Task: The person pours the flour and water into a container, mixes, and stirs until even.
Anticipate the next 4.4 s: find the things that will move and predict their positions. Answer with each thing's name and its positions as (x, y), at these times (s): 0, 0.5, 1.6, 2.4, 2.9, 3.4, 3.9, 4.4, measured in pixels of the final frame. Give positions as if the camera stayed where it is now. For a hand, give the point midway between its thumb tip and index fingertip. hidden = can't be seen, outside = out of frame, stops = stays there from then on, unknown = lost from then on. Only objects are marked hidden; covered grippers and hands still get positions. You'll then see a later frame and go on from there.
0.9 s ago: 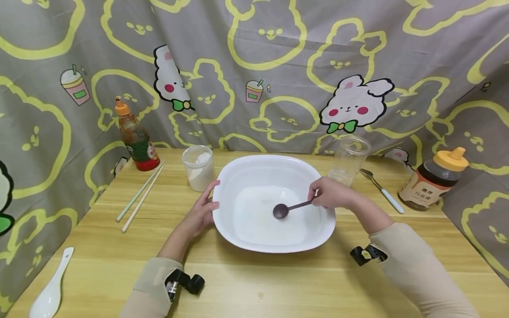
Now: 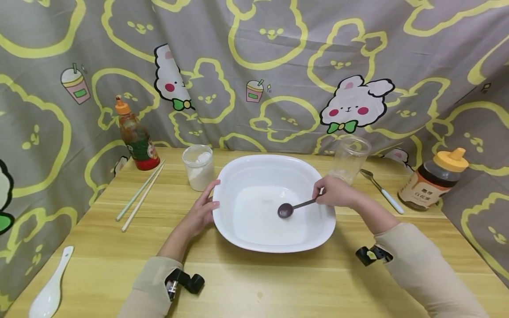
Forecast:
dark brown long-handled spoon: (301, 205) (275, 205) (275, 211) (278, 202) (300, 208) (275, 192) (281, 224) (304, 197)
right hand: (317, 203) (293, 205) (293, 209) (296, 203) (315, 205) (287, 197) (300, 218) (319, 197)

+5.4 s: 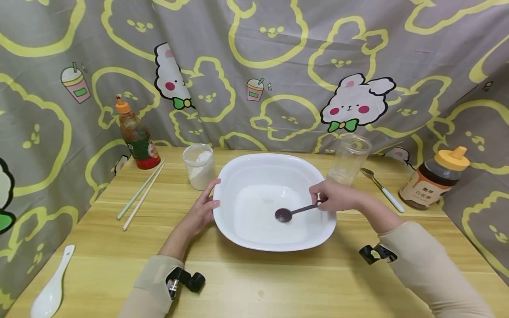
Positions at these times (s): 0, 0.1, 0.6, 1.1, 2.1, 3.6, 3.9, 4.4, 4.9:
dark brown long-handled spoon: (300, 210) (305, 203) (279, 192) (284, 215) (266, 211) (282, 215) (301, 201) (274, 196) (291, 205)
right hand: (319, 207) (321, 202) (295, 195) (303, 214) (284, 212) (300, 213) (314, 201) (288, 199) (305, 206)

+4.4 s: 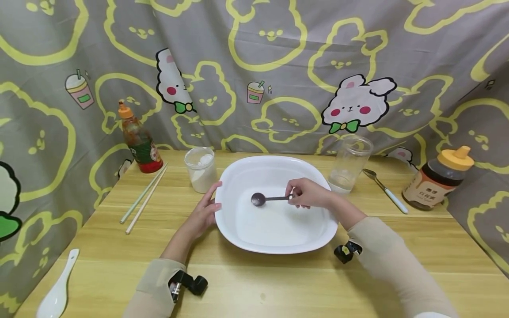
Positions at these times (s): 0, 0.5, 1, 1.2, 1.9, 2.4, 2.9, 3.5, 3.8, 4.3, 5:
dark brown long-handled spoon: (275, 198) (292, 206) (276, 199) (273, 212) (291, 193) (285, 219) (290, 196) (303, 205) (284, 201) (300, 217) (269, 204)
right hand: (289, 201) (307, 207) (292, 203) (292, 213) (305, 196) (305, 216) (305, 200) (319, 205) (300, 205) (318, 213) (286, 205)

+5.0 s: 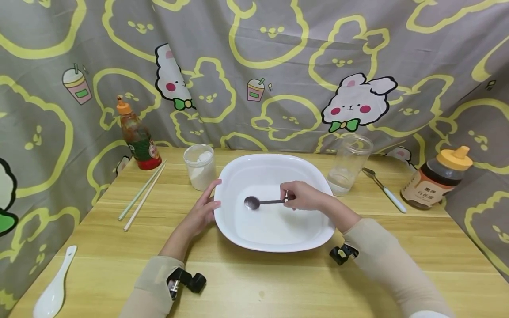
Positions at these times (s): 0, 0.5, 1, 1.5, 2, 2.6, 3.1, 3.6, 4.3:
dark brown long-handled spoon: (269, 202) (286, 200) (305, 177) (321, 164) (354, 175) (367, 201) (364, 215) stops
right hand: (285, 203) (303, 202) (324, 184) (349, 175) (382, 192) (393, 218) (390, 228) (381, 229) (379, 229)

